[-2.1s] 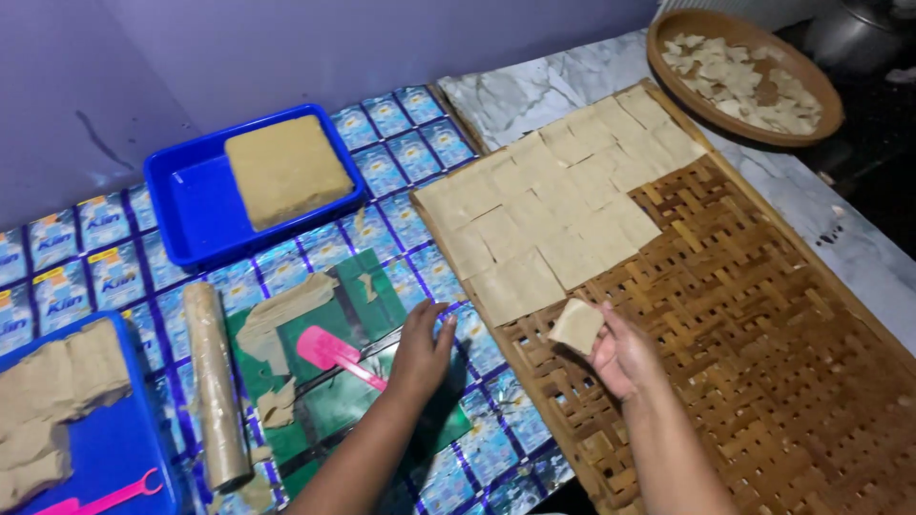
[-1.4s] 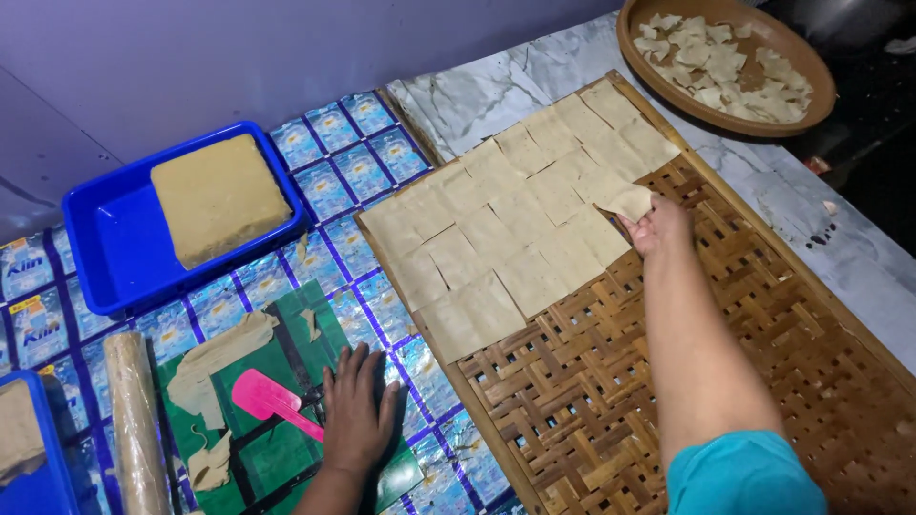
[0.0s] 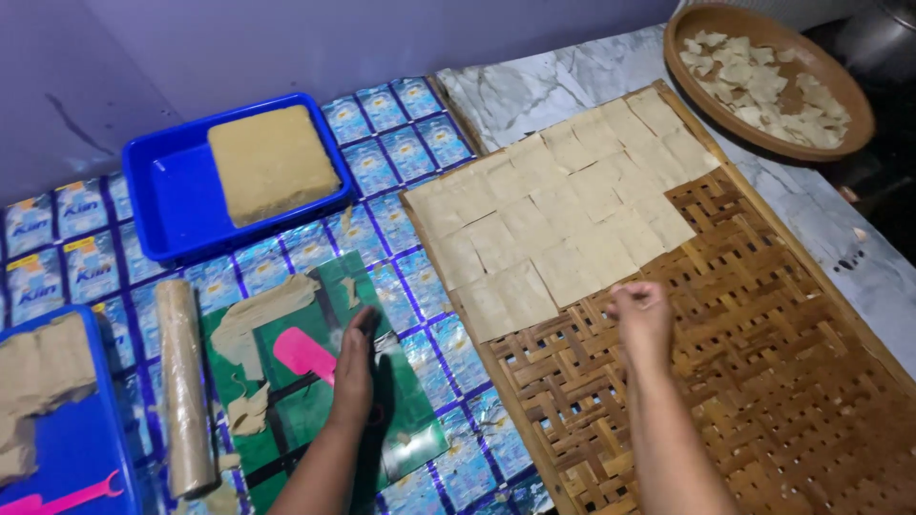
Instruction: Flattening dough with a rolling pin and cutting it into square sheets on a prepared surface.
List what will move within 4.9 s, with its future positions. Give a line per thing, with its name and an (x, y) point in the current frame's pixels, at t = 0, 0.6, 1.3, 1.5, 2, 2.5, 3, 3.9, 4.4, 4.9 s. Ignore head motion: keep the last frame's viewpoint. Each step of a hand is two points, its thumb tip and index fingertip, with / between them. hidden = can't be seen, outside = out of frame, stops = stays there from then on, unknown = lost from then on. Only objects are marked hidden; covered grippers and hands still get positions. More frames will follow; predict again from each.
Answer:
plastic-wrapped rolling pin: (185, 389) (190, 372) (193, 382) (191, 381) (175, 390) (170, 386) (183, 375) (146, 373) stops
pink plastic spatula: (315, 359) (320, 358) (294, 389) (293, 400) (285, 321) (336, 300) (326, 309) (327, 399) stops
soft beige dough piece: (258, 315) (258, 315) (258, 315) (258, 315) (277, 308) (260, 311) (259, 311) (245, 314) (236, 325) (202, 340)
left hand: (356, 334)/(370, 311) (229, 444)/(206, 419) (215, 460)/(213, 430) (211, 458)/(211, 427) (205, 471)/(196, 437) (210, 468)/(202, 434) (224, 429)/(197, 391) (250, 321)/(260, 296) (255, 343)/(269, 315) (217, 367)/(224, 314)
right hand: (616, 293)/(622, 290) (343, 402)/(346, 383) (332, 407)/(299, 393) (332, 408)/(299, 401) (303, 349)/(295, 331) (353, 309)/(350, 300) (353, 322)/(333, 307) (293, 299)/(289, 290) (307, 323)/(303, 320) (322, 357)/(320, 352)

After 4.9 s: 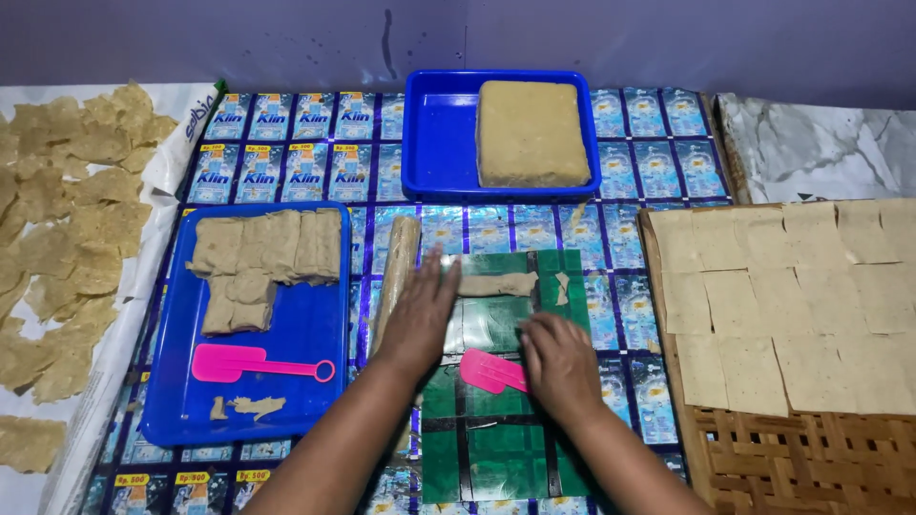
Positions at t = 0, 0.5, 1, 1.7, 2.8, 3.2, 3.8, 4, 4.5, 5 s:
plastic-wrapped rolling pin: (392, 298) (456, 315) (492, 277) (488, 273) (485, 302) (483, 319) (473, 312) (474, 303) (474, 274) (472, 299)
pink plastic spatula: (508, 375) (459, 434) stops
left hand: (435, 307)/(457, 263) (442, 349)/(451, 296) (455, 250)/(441, 256) (444, 248)/(438, 255) (445, 282)/(437, 257) (448, 326)/(439, 296) (437, 295)/(420, 271) (431, 280)/(419, 253) (424, 234)/(415, 199) (434, 295)/(430, 268)
right hand: (525, 338)/(521, 331) (531, 286)/(533, 263) (529, 249)/(540, 259) (528, 246)/(536, 253) (519, 274)/(525, 241) (518, 314)/(534, 274) (507, 289)/(528, 253) (511, 270)/(523, 239) (505, 226)/(511, 191) (508, 289)/(515, 255)

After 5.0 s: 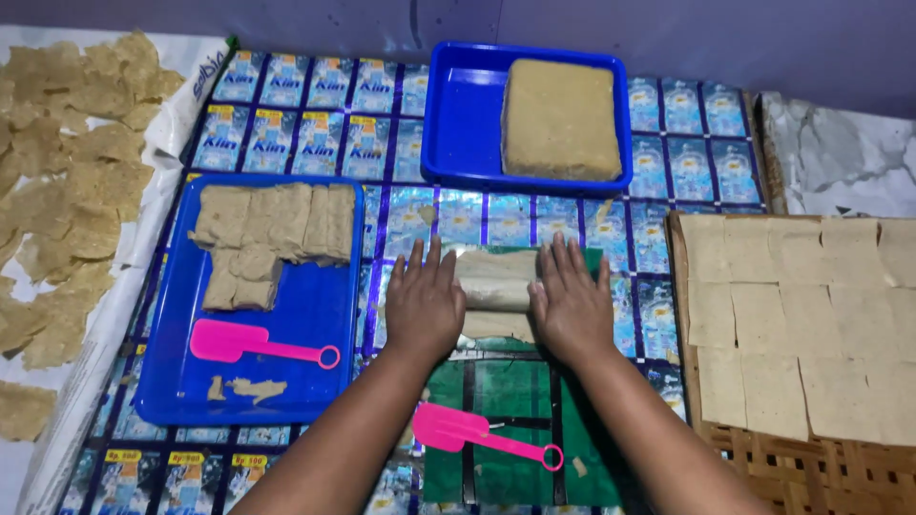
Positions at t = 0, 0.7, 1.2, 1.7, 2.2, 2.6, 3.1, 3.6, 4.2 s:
plastic-wrapped rolling pin: (495, 293) (496, 311) (494, 331) (489, 305) (493, 259) (487, 288) (490, 339) (415, 292) (415, 295)
pink plastic spatula: (471, 432) (471, 432) (471, 432) (471, 432) (471, 432) (471, 432) (473, 435) (473, 398) (556, 348)
left hand: (455, 285)/(452, 256) (453, 274)/(452, 233) (462, 320)/(453, 280) (460, 303)/(440, 268) (456, 205)/(439, 166) (450, 291)/(443, 251) (456, 358)/(449, 324) (413, 348)/(386, 300) (414, 365)/(414, 328)
right hand: (532, 285)/(541, 249) (524, 276)/(530, 244) (525, 322)/(542, 281) (524, 297)/(554, 258) (527, 206)/(542, 166) (523, 290)/(540, 247) (494, 412)/(501, 383) (489, 424)/(497, 421) (556, 372)/(564, 373)

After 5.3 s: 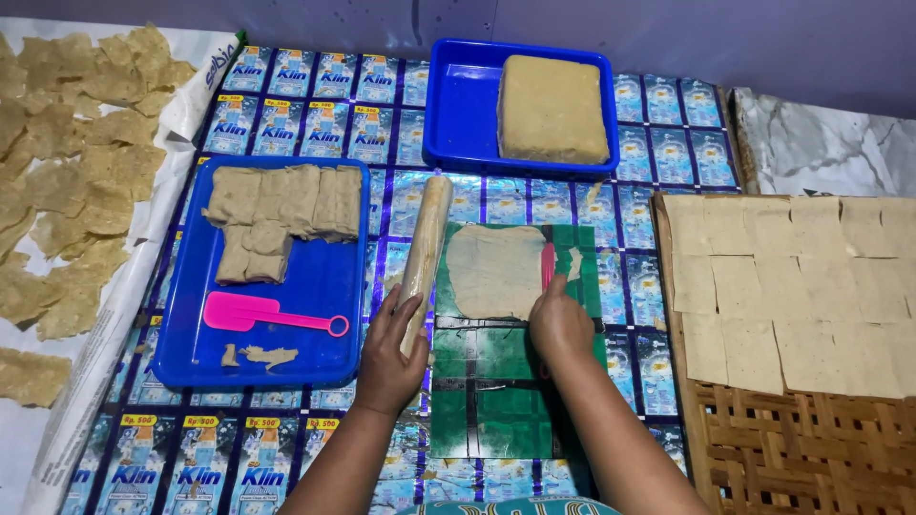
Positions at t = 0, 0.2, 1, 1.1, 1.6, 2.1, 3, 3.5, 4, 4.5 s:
pink plastic spatula: (548, 270) (548, 256) (576, 283) (574, 284) (552, 286) (507, 286) (589, 250) (565, 247) (523, 244) (514, 246)
right hand: (548, 295)/(557, 289) (546, 275)/(553, 273) (595, 287)/(596, 290) (591, 287)/(593, 292) (568, 292)/(571, 293) (523, 291)/(528, 292) (609, 254)/(608, 257) (583, 252)/(587, 254) (541, 249)/(543, 249) (524, 264)/(532, 262)

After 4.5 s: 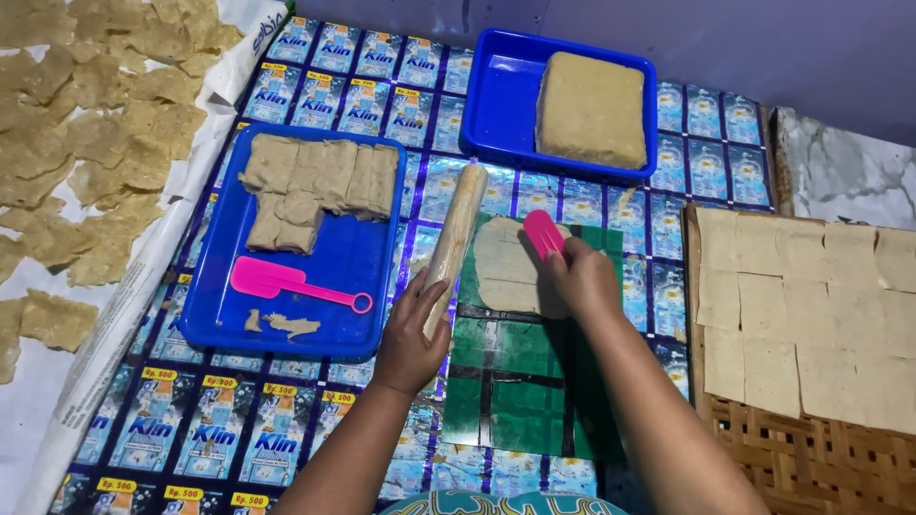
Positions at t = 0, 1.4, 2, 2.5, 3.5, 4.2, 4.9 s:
pink plastic spatula: (547, 240) (512, 273) (600, 310) (594, 303) (526, 341) (524, 328) (591, 289)
soft beige dough piece: (510, 266) (510, 266) (510, 266) (510, 266) (502, 277) (493, 266) (512, 244)
left hand: (444, 319)/(449, 284) (443, 320)/(447, 286) (444, 323)/(450, 288) (447, 324)/(453, 290) (443, 331)/(451, 293) (440, 330)/(447, 295) (513, 273)/(525, 267)
right hand: (553, 260)/(561, 259) (513, 286)/(519, 287) (620, 339)/(612, 316) (610, 328)/(598, 303) (549, 387)/(547, 347) (544, 360)/(547, 356) (573, 308)/(573, 311)

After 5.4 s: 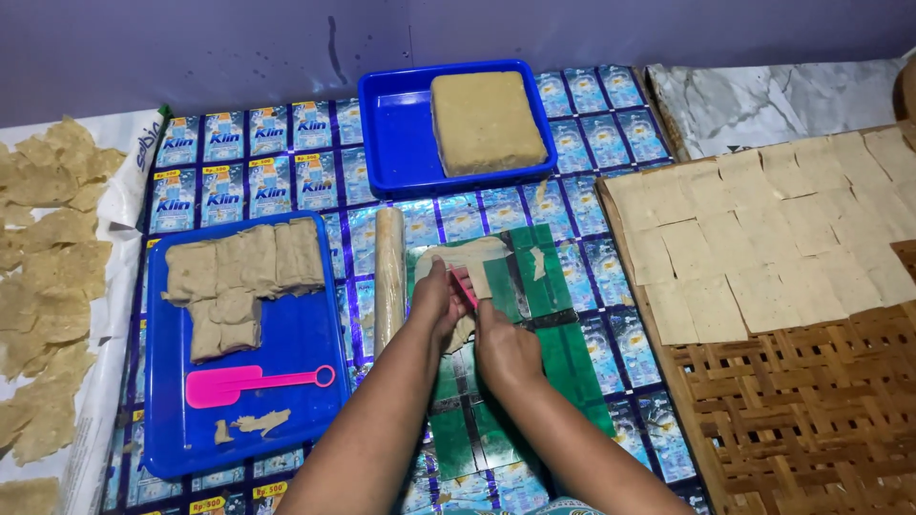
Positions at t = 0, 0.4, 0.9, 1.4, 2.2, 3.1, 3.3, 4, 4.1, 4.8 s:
pink plastic spatula: (468, 292) (509, 313) (508, 329) (508, 329) (508, 329) (508, 329) (508, 329) (490, 330) (492, 328) (490, 356)
soft beige dough piece: (444, 256) (444, 256) (444, 256) (444, 256) (444, 256) (444, 256) (444, 256) (444, 256) (444, 256) (429, 288)
square dough sheet: (477, 280) (451, 276) (547, 311) (698, 357) (910, 248) outside outside hidden hidden hidden
left hand: (435, 257)/(468, 269) (406, 248)/(443, 261) (514, 247)/(538, 279) (650, 309)/(659, 326) (727, 402)/(717, 350) (727, 397)/(720, 350) (707, 381)/(703, 344) (434, 398)/(426, 371) (426, 397)/(418, 368) (458, 344)/(447, 329)
right hand: (482, 324)/(484, 318) (511, 333)/(525, 331) (590, 303)/(553, 299) (751, 359)/(735, 360) outside outside (902, 324)/(884, 312) (525, 372)/(533, 361) (529, 368)/(536, 356) (526, 381)/(523, 376)

